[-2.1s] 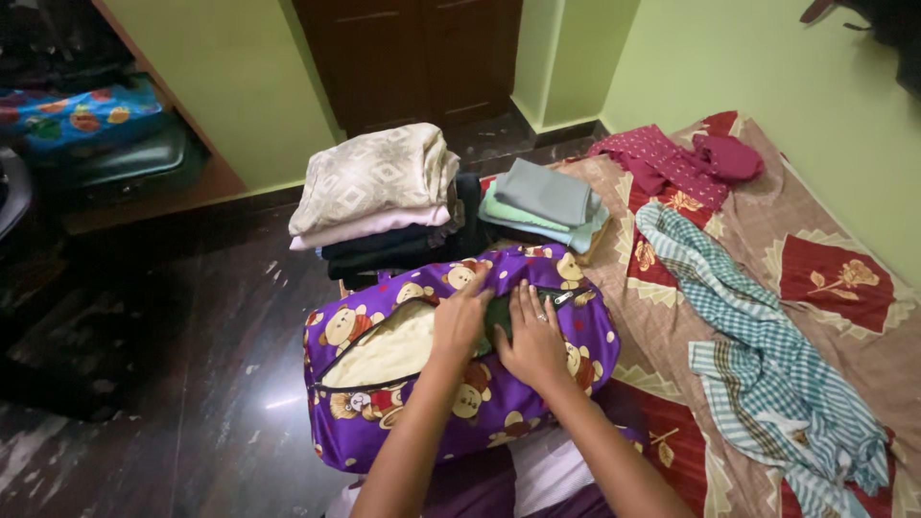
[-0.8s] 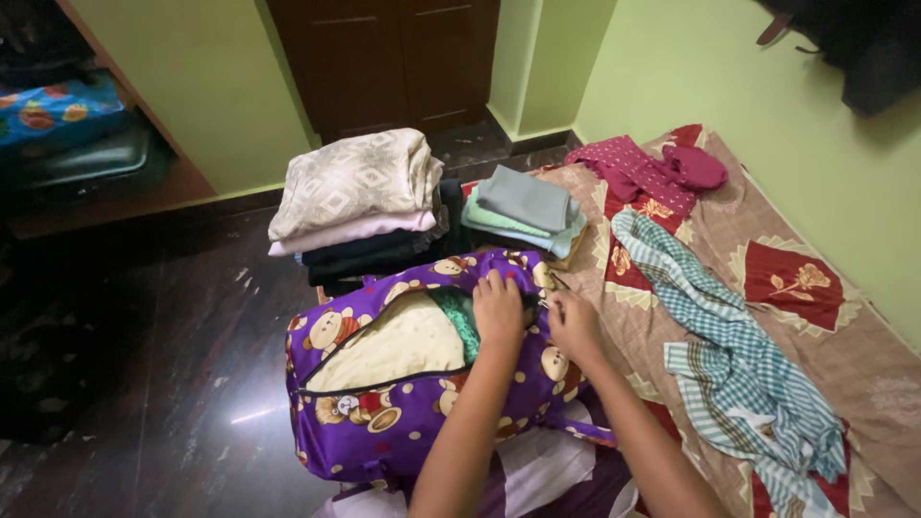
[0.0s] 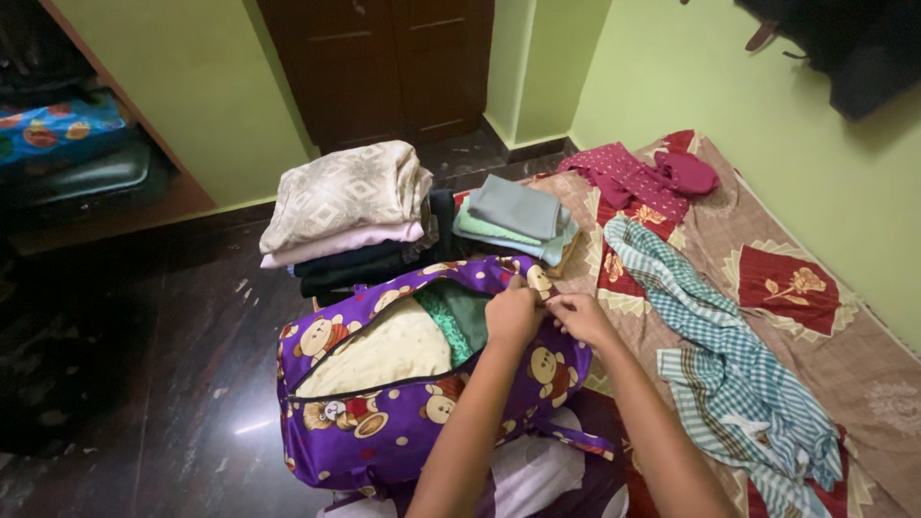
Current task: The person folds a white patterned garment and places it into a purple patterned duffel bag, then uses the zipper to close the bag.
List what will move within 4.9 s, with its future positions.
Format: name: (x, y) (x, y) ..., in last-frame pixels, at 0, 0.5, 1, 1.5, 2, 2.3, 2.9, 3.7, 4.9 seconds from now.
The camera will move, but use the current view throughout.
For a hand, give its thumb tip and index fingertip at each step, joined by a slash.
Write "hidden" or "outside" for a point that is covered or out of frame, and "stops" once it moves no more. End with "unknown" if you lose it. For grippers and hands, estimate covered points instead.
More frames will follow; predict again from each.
left hand: (542, 306)/(538, 305) (538, 289)/(530, 292) (522, 299)/(516, 303) (533, 310)/(517, 305) (526, 307)/(517, 311) (510, 310)/(502, 313) (471, 314)/(467, 284) (490, 340)/(484, 300) (504, 320)/(493, 296)
right hand: (553, 306)/(547, 306) (556, 303)/(546, 288) (558, 298)/(552, 289) (536, 309)/(533, 297) (546, 304)/(542, 297) (548, 304)/(542, 297) (469, 366)/(486, 317) (524, 329)/(524, 316) (528, 321)/(533, 322)

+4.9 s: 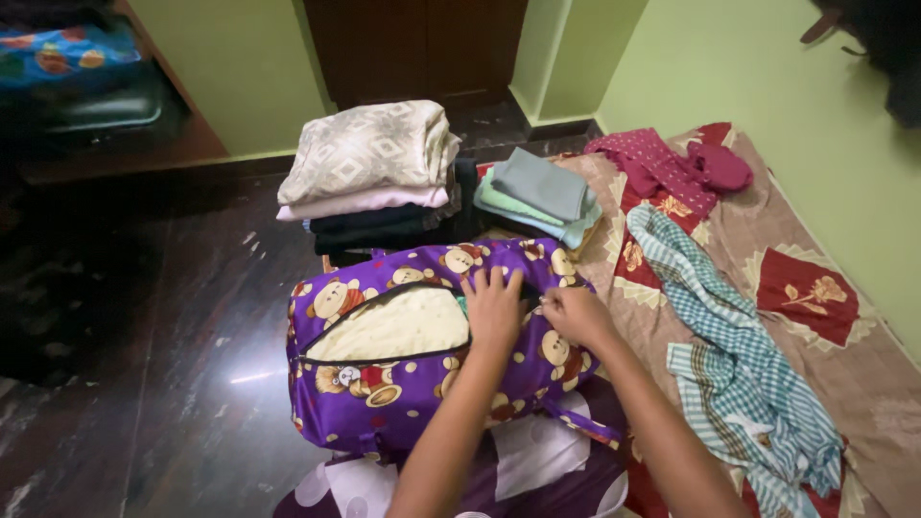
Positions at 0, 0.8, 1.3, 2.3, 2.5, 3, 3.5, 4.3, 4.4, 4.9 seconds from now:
left hand: (523, 301)/(515, 275) (541, 308)/(532, 289) (538, 310)/(536, 283) (526, 302)/(502, 262) (521, 302)/(513, 263) (537, 299)/(524, 286) (550, 301)/(535, 280) (558, 283)/(551, 282) stops
right hand: (547, 304)/(552, 306) (557, 297)/(556, 298) (559, 298)/(555, 284) (554, 290)/(559, 289) (571, 288)/(571, 288) (569, 289)/(562, 293) (566, 294)/(563, 296) (569, 293)/(563, 278) (569, 297)/(564, 278) (574, 284)/(568, 278)

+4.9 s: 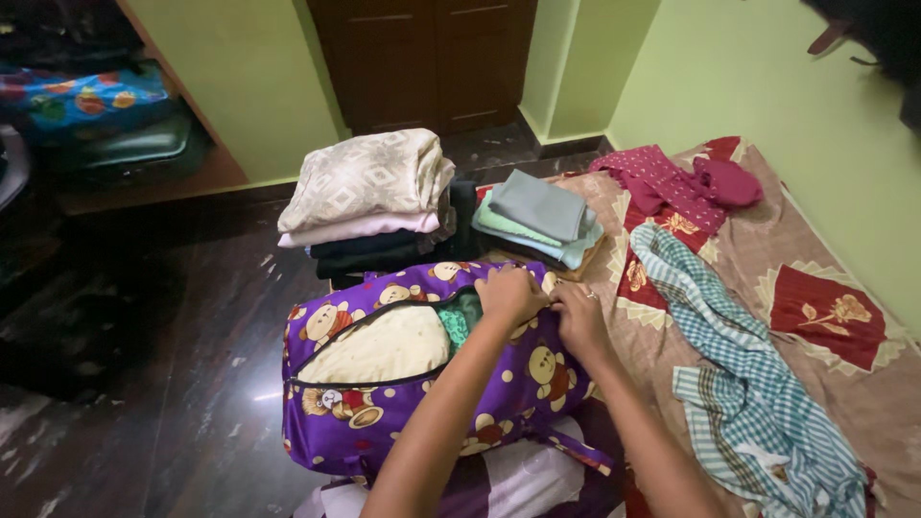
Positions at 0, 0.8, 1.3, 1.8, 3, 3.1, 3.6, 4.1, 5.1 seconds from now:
left hand: (548, 298)/(534, 294) (534, 301)/(506, 283) (519, 321)/(512, 302) (529, 321)/(520, 309) (520, 357)/(507, 320) (519, 353)/(505, 326) (509, 353)/(503, 326) (508, 350)/(497, 328) (283, 390)/(285, 384)
right hand: (560, 301)/(554, 295) (540, 311)/(545, 296) (535, 305)/(540, 305) (537, 306)/(539, 308) (541, 334)/(544, 337) (538, 334)/(540, 336) (524, 344)/(527, 346) (520, 343)/(526, 347) (336, 383)/(342, 377)

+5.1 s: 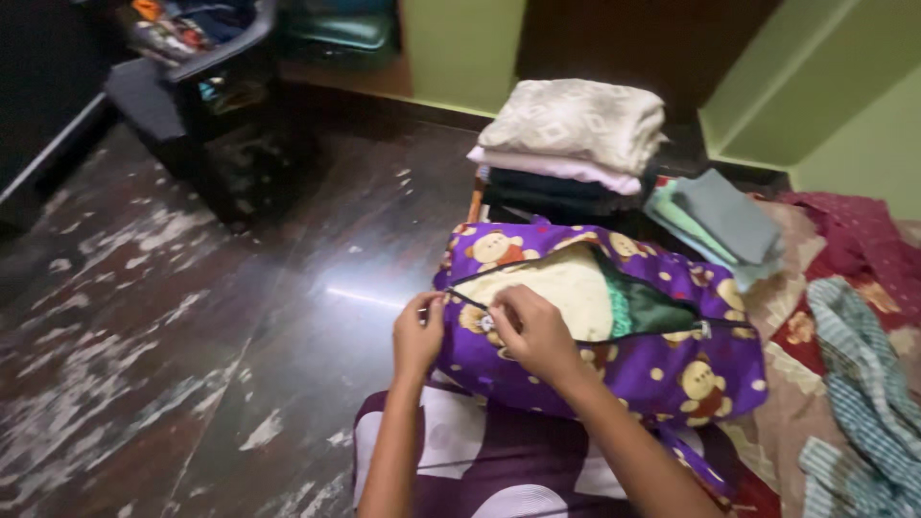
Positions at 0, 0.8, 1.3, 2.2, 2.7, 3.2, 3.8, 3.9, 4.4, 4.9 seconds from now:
left hand: (436, 299)/(436, 294) (459, 298)/(450, 297) (445, 255)/(445, 269) (458, 302)/(448, 275) (455, 298)/(448, 302) (474, 331)/(463, 313) (576, 338)/(549, 285) (570, 336)/(548, 291) (560, 320)/(531, 273) (553, 321)/(528, 282)
right hand: (502, 310)/(505, 307) (477, 306)/(476, 300) (446, 291)/(459, 278) (463, 280)/(470, 279) (468, 286)/(477, 287) (532, 260)/(531, 230) (559, 283)/(562, 277) (558, 290)/(558, 277) (556, 286)/(556, 268) (547, 277)/(553, 279)

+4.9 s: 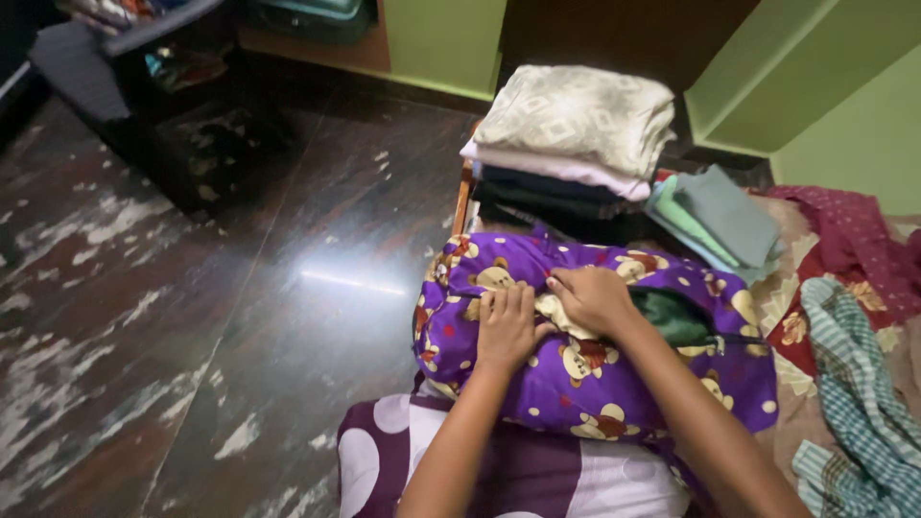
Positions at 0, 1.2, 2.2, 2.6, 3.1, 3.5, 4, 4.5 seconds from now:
left hand: (554, 328)/(527, 287) (536, 313)/(535, 311) (542, 312)/(533, 298) (508, 355)/(477, 311) (442, 291)/(436, 288) (451, 288)/(447, 290) (529, 304)/(526, 303) (485, 323)/(486, 295)
right hand: (550, 284)/(555, 286) (578, 304)/(577, 276) (544, 312)/(547, 297) (535, 309)/(544, 300) (518, 322)/(544, 298) stops

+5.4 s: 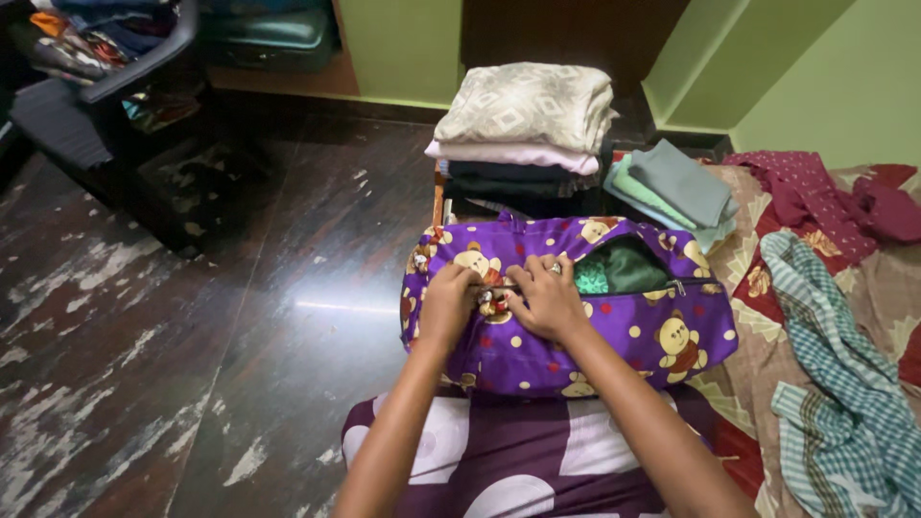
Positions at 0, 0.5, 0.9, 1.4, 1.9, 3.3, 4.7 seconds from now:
left hand: (475, 290)/(477, 283) (477, 288)/(474, 278) (475, 286)/(472, 280) (474, 284)/(468, 281) (519, 289)/(519, 265) (544, 301)/(545, 265) (523, 305)/(530, 278)
right hand: (507, 297)/(511, 273) (487, 294)/(490, 281) (493, 286)/(497, 280) (533, 288)/(543, 292) (551, 279)/(554, 269) (550, 292)/(556, 272) (554, 279)/(553, 274)

